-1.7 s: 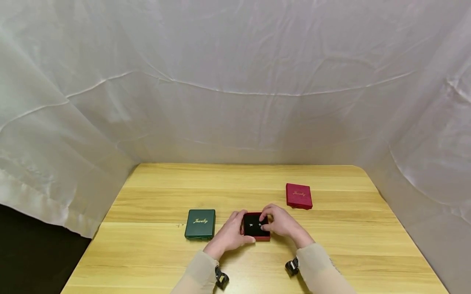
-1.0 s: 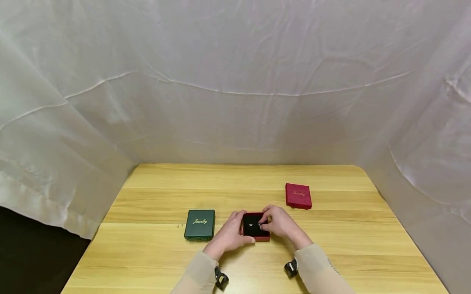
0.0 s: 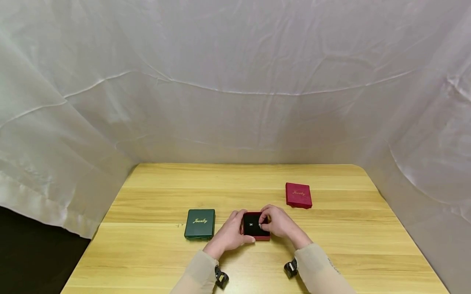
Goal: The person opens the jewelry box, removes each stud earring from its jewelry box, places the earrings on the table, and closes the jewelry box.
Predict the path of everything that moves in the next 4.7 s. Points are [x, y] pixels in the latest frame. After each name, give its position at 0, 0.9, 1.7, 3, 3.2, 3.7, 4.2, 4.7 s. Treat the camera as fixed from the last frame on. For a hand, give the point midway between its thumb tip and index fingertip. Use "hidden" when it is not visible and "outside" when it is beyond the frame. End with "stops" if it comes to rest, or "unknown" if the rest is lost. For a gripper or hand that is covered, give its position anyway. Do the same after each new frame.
small silver stud earring: [260, 225] [260, 225] [279, 223] [299, 225] [300, 226] [300, 226] hidden hidden
right hand: [262, 226] [262, 227] [281, 221] [302, 225] [302, 222] [294, 213] [268, 219] [257, 223]

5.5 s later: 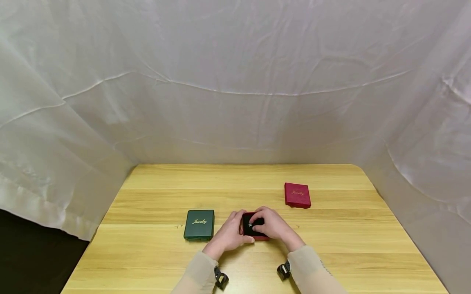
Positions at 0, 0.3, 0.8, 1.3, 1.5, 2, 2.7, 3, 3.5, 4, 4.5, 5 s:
small silver stud earring: [250, 225] [250, 225] [250, 225] [250, 226] [250, 226] [250, 225] [251, 227] [255, 226] [277, 220] [299, 222] [303, 226] [302, 226]
right hand: [253, 226] [254, 226] [252, 226] [252, 225] [252, 225] [253, 226] [254, 228] [257, 227] [279, 220] [301, 221] [306, 225] [305, 225]

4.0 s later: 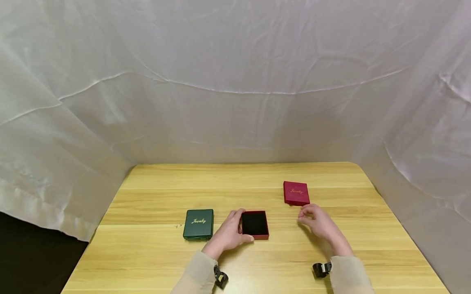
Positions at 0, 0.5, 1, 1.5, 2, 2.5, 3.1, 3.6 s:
right hand: [300, 219] [305, 223] [304, 224] [304, 224] [304, 225] [304, 222] [308, 202] [305, 194]

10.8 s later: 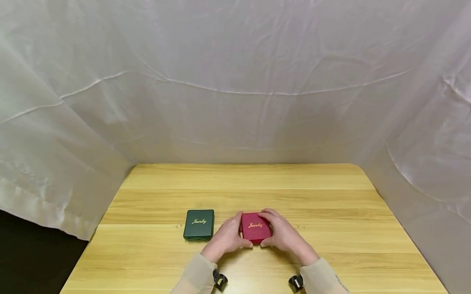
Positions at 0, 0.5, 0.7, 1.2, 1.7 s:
red jewelry box lid: [256, 227] [263, 226] [268, 225] [272, 222] [272, 221]
red jewelry box base with black insert: [256, 234] [264, 232] [268, 231] [272, 229] [272, 228]
left hand: [250, 226] [257, 226] [261, 224] [264, 221] [263, 220]
right hand: [260, 228] [268, 226] [272, 225] [276, 223] [276, 223]

